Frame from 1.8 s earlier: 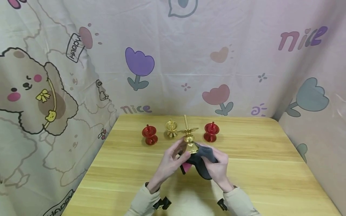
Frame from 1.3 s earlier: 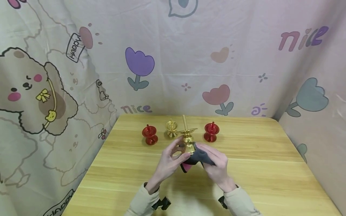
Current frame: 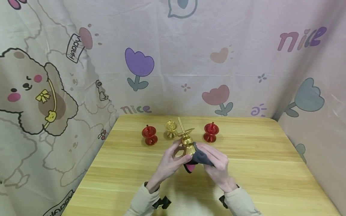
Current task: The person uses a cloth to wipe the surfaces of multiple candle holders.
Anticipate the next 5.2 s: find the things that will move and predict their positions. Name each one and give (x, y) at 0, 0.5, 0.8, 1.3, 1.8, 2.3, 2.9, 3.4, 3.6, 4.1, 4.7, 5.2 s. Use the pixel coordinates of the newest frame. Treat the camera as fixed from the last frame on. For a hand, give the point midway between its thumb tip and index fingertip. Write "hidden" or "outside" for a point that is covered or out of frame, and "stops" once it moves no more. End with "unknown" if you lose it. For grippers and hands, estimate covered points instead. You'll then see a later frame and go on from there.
gold candle holder: (187, 141) (188, 139) (187, 141) (188, 140) (188, 140) (187, 140) (187, 141) (188, 142) (186, 140) (188, 130) (192, 128) (193, 128)
dark gray cloth: (200, 157) (202, 160) (199, 158) (201, 158) (203, 160) (202, 158) (203, 160) (205, 164) (208, 164) (216, 163) stops
left hand: (187, 147) (186, 146) (186, 147) (187, 146) (185, 147) (187, 148) (185, 147) (186, 148) (184, 146) (186, 136) (189, 133) (191, 132)
right hand: (197, 152) (198, 151) (196, 152) (198, 151) (198, 151) (196, 152) (197, 152) (203, 156) (209, 156) (218, 158) (220, 158) (221, 159)

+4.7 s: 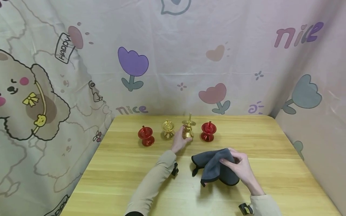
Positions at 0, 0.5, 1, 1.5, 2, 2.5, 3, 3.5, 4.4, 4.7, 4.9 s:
gold candle holder: (168, 130) (168, 130) (168, 130) (168, 130) (168, 130) (168, 129) (173, 137) (190, 156) (189, 156) stops
dark gray cloth: (215, 166) (216, 166) (215, 165) (211, 166) (209, 167) (208, 168) (212, 161) (209, 155) (201, 158) (203, 159) (205, 158)
left hand: (186, 133) (188, 132) (185, 136) (172, 139) (164, 129) (165, 127) (169, 131) (188, 149) (192, 153) stops
right hand: (217, 159) (219, 160) (218, 159) (214, 159) (212, 161) (212, 160) (216, 153) (213, 145) (194, 148) (197, 148) (201, 145)

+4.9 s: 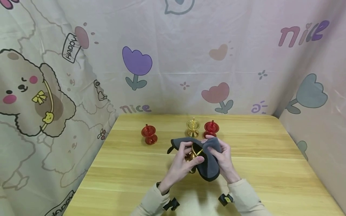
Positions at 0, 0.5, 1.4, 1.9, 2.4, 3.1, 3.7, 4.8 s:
left hand: (196, 152) (195, 151) (196, 151) (190, 146) (190, 145) (193, 155) (192, 155) (193, 158)
right hand: (203, 143) (198, 147) (201, 143) (198, 154) (198, 155) (204, 151) stops

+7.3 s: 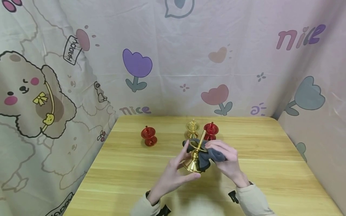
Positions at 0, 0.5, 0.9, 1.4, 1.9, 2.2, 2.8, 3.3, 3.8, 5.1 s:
dark gray cloth: (208, 155) (207, 156) (210, 157) (209, 156) (208, 156) (209, 158) (208, 156) (209, 154) (206, 159) (202, 161)
left hand: (191, 159) (192, 158) (190, 159) (191, 159) (191, 159) (189, 160) (190, 160) (189, 156) (183, 152) (184, 153)
right hand: (206, 152) (205, 151) (207, 152) (207, 151) (206, 151) (205, 153) (206, 152) (204, 145) (205, 152) (198, 155)

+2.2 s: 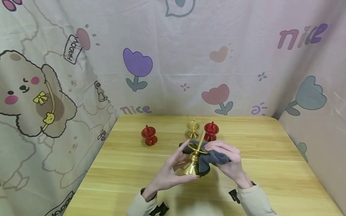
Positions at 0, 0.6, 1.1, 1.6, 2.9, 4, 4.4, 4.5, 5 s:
gold candle holder: (195, 157) (195, 156) (195, 153) (190, 150) (191, 150) (192, 147) stops
dark gray cloth: (209, 158) (208, 156) (209, 154) (206, 159) (203, 161) (202, 161) (199, 160) (199, 160) (202, 160)
left hand: (189, 160) (190, 160) (189, 156) (183, 152) (184, 153) (183, 152) (187, 157) stops
right hand: (205, 153) (206, 152) (204, 145) (205, 152) (198, 155) (199, 152) stops

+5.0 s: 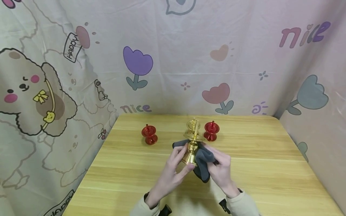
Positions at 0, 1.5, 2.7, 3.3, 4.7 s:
dark gray cloth: (202, 159) (204, 162) (204, 162) (207, 163) (205, 166)

